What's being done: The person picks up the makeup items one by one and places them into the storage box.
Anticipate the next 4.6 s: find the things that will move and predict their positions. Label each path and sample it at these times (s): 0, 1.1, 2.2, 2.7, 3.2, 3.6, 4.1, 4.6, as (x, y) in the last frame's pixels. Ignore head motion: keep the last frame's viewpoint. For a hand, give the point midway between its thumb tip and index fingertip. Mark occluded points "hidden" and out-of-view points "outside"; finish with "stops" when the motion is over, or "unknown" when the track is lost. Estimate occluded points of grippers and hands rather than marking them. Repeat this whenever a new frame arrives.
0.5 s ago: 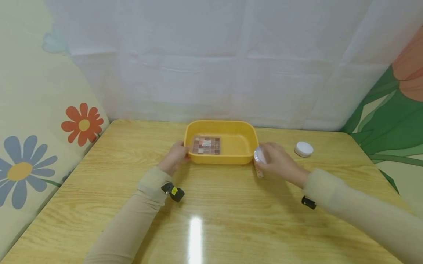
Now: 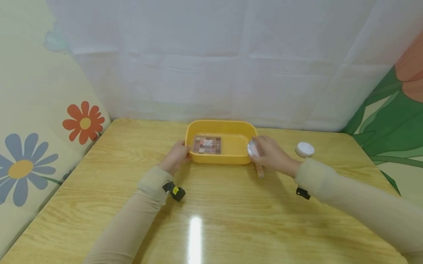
round pink blush compact: (252, 150) (239, 140) (230, 145) (230, 148) stops
right hand: (254, 147) (239, 139) (229, 144) (231, 148) stops

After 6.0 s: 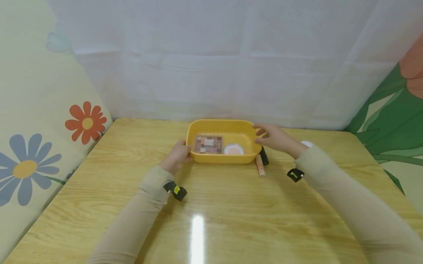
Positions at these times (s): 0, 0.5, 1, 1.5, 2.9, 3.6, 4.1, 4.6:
right hand: (255, 133) (262, 134) (270, 135) (276, 139) (291, 144) (296, 146) (300, 147) (302, 145)

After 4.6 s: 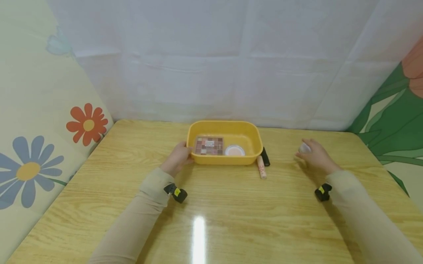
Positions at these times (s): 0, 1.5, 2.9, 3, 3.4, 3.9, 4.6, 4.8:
small white-lidded jar: (305, 148) (304, 148) (305, 153) (305, 153) (304, 153) (299, 152) (286, 150) (283, 150)
right hand: (304, 146) (306, 148) (306, 153) (305, 153) (303, 153) (298, 151) (285, 149) (281, 148)

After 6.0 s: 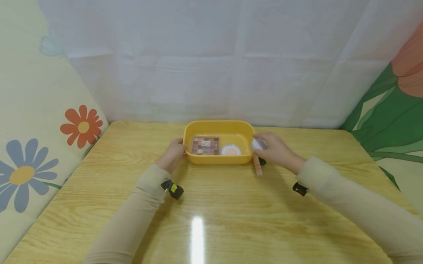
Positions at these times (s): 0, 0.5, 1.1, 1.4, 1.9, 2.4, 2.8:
small white-lidded jar: (258, 144) (252, 142) (246, 137) (242, 136) (237, 136) (236, 134) hidden
right hand: (256, 143) (250, 140) (244, 137) (240, 137) (237, 138) (237, 136) unknown

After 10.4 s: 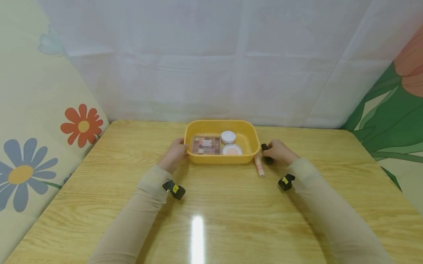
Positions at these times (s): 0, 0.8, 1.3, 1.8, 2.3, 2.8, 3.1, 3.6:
black lipstick tube: (267, 154) (272, 148) (270, 144) (266, 141) (255, 137) (250, 133) (247, 134) hidden
right hand: (269, 155) (274, 144) (273, 139) (267, 135) (257, 133) (250, 132) (247, 133) unknown

